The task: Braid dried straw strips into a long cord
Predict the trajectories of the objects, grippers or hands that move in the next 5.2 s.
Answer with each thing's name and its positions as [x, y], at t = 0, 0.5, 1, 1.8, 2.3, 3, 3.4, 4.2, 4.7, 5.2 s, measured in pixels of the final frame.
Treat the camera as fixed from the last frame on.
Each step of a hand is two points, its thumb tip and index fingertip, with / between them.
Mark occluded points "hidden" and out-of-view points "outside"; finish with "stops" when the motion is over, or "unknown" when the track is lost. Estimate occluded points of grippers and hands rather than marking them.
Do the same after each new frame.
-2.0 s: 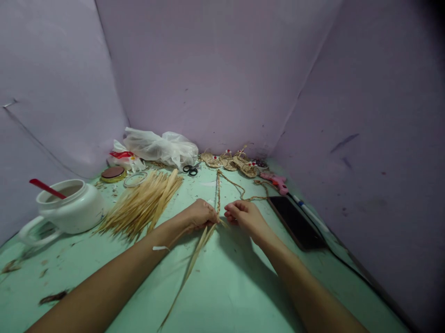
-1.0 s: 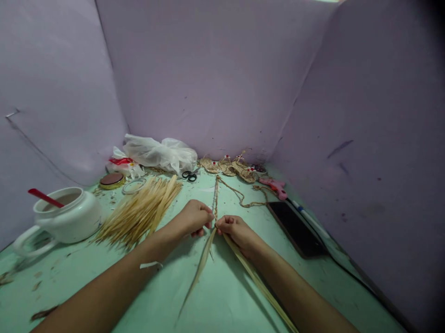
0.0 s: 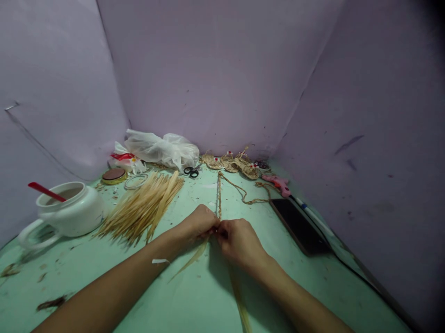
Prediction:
left hand: [218, 228]/[217, 230] [218, 228]/[215, 230] [217, 238]/[216, 238] [218, 232]/[218, 234] unknown
right hand: [218, 237]/[216, 242] [220, 224]/[220, 227] [220, 231]/[220, 230] [220, 234]/[219, 231] [228, 239]/[227, 244] [223, 225]/[225, 230] [221, 231]/[222, 233] [218, 232]/[218, 234] [223, 244]/[221, 249] [227, 226]/[226, 231]

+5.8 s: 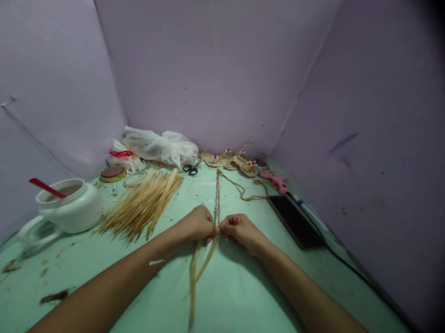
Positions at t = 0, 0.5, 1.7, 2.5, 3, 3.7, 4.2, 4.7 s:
dried straw strip: hidden hidden hidden [171, 193] [169, 199] [262, 228] [256, 254] [247, 251]
left hand: [214, 232]/[212, 238] [221, 237]/[217, 244] [221, 232]/[219, 233] [218, 236]/[217, 231] unknown
right hand: [221, 230]/[223, 233] [220, 229]/[220, 230] [231, 230]/[230, 236] [184, 184]/[183, 183] [179, 173]/[179, 172] [223, 190]/[224, 191] [227, 228]/[226, 233] [226, 230]/[225, 235]

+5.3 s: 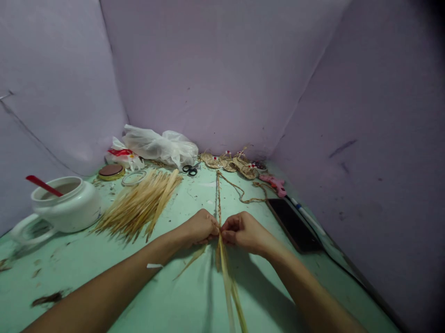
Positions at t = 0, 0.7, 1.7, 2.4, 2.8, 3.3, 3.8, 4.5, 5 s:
dried straw strip: [227, 280] [182, 282] [177, 276] [175, 275] [182, 281] [173, 284] [173, 281] [203, 308] [255, 293]
left hand: [220, 235]/[214, 237] [224, 233]/[219, 241] [223, 229]/[224, 235] [217, 237]/[217, 241] [219, 239]/[219, 246] [222, 238]/[218, 241] [218, 240]/[218, 244] [215, 245]/[214, 252] [219, 229]/[217, 236]
right hand: [224, 238]/[224, 241] [216, 233]/[225, 237] [220, 235]/[223, 233] [219, 237]/[223, 238] [226, 242]/[226, 249] [229, 228]/[229, 235] [221, 235]/[223, 239] stops

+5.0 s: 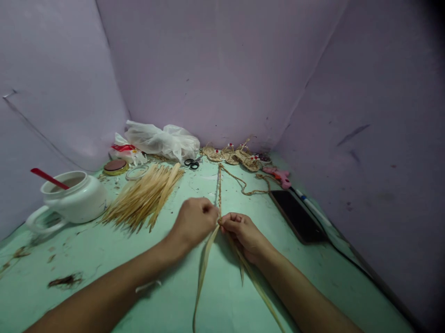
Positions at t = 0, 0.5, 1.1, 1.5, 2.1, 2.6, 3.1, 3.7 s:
left hand: [219, 220]/[217, 226] [219, 232]/[216, 232] [218, 231]/[219, 236] [218, 232]/[218, 235] [216, 238]/[217, 247] [215, 223]/[218, 217] [214, 234]/[214, 236] [219, 234]/[218, 237]
right hand: [221, 226]/[223, 228] [222, 230]/[221, 231] [218, 247]/[217, 257] [226, 217]/[225, 224] [220, 230]/[221, 232] [216, 228]/[219, 232] [221, 232]/[220, 234] [221, 248]/[218, 255]

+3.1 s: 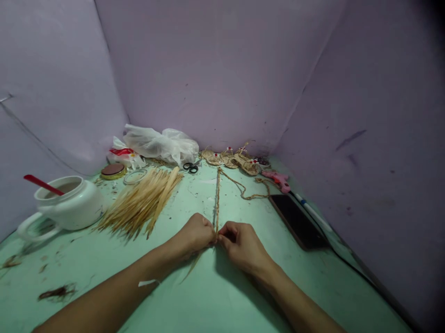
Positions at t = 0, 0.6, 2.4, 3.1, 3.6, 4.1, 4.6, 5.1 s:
dried straw strip: hidden hidden hidden [167, 250] [165, 250] [190, 283] [136, 273] [127, 269]
right hand: [220, 238]/[219, 241] [220, 256]/[218, 263] [216, 236]/[221, 242] [217, 237]/[221, 242] stops

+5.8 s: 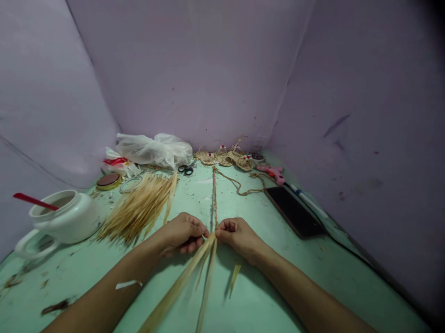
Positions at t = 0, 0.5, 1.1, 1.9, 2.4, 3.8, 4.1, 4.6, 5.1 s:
dried straw strip: [175, 290] [264, 284] [255, 288] [249, 285] hidden [252, 301] [248, 301] [255, 302] hidden
left hand: [209, 233]/[207, 239] [220, 236]/[210, 239] [218, 236]/[207, 245] [210, 241]/[209, 243] [213, 237]/[211, 241] [211, 253]/[214, 253] [215, 246]/[217, 244] [209, 245]/[204, 248] [210, 246]/[209, 250]
right hand: [214, 234]/[218, 237] [213, 232]/[217, 234] [211, 232]/[216, 236] [216, 235]/[216, 240] [216, 247]/[216, 258] [212, 237]/[214, 240] [211, 233]/[215, 235] [210, 237]/[212, 244] [215, 253]/[217, 261]

